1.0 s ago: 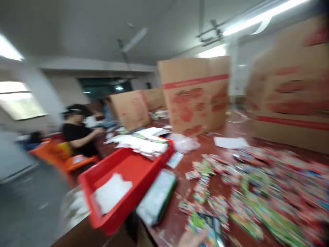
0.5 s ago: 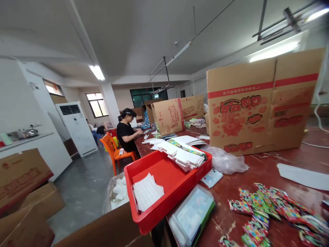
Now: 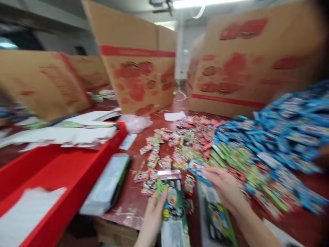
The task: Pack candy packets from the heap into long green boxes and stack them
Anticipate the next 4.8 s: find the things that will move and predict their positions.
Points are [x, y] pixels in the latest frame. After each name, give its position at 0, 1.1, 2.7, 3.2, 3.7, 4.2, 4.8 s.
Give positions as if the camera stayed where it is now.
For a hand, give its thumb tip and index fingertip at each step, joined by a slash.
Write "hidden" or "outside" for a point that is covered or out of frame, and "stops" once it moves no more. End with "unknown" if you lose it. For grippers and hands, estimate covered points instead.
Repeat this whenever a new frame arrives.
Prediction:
long green candy package: [172, 214] outside outside [186, 234] [231, 229] outside outside
left hand: [168, 194]/[171, 189] [194, 229]/[190, 217] [173, 215]/[166, 208] unknown

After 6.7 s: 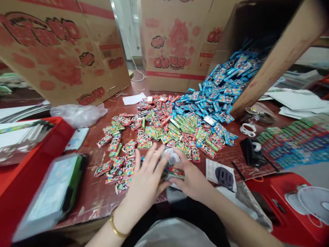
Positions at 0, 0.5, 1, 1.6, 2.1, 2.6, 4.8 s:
long green candy package: [172, 173] [158, 202] [148, 213] [147, 229] [152, 221] [154, 217] [283, 144]
left hand: [168, 176]/[168, 155] [153, 185]/[143, 167] [144, 197]/[140, 192] [141, 192]/[142, 188] [144, 183]/[147, 186] [149, 183]/[150, 185] unknown
right hand: [174, 181]/[173, 152] [167, 167]/[176, 152] [158, 182]/[171, 165] [147, 188]/[153, 168] [153, 180]/[155, 166] [153, 179]/[154, 179] [294, 143]/[296, 137]

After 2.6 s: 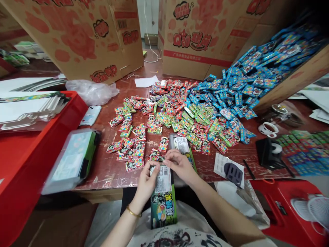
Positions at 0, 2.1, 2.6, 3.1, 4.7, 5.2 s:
long green candy package: [163, 196] [309, 148] [301, 146] hidden hidden hidden
right hand: [165, 162]/[165, 163] [324, 149]/[328, 142] [299, 130]/[298, 126] [274, 143]/[281, 132] unknown

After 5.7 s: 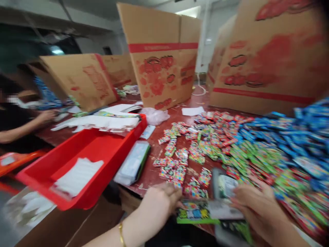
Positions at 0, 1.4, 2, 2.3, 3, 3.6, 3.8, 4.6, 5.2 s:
long green candy package: [205, 211] [182, 180] [179, 219] [165, 201] [172, 191] [185, 199] [182, 200] [188, 205] [190, 203]
green candy packet: hidden hidden hidden hidden [204, 163] [213, 184] [216, 176] [220, 191] [208, 187]
left hand: [188, 207]/[185, 202] [180, 184]/[181, 179] [182, 214]/[177, 211] [165, 189]/[165, 180] [174, 176]/[173, 173] [189, 183]/[191, 180] [190, 184]/[193, 180] [196, 187]/[199, 184] [199, 184]/[202, 182]

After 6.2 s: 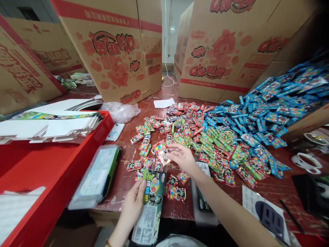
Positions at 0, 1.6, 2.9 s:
long green candy package: [149, 208] [138, 189] [141, 175]
left hand: [147, 182]/[151, 180] [148, 178]/[147, 192] [140, 166]/[142, 167]
right hand: [167, 156]/[168, 148] [187, 180]/[181, 180] [173, 118]/[176, 120]

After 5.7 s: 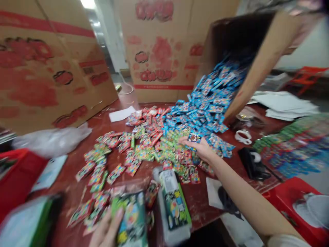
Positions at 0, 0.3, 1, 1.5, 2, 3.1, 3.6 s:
long green candy package: hidden outside outside outside outside outside [170, 232]
blue candy packet: [194, 139] [143, 184] [128, 205] [127, 232] outside hidden hidden
right hand: [183, 140]/[182, 141] [140, 171]/[139, 162] [131, 194]/[138, 187] [130, 230]/[121, 220] outside outside [221, 178]/[219, 177]

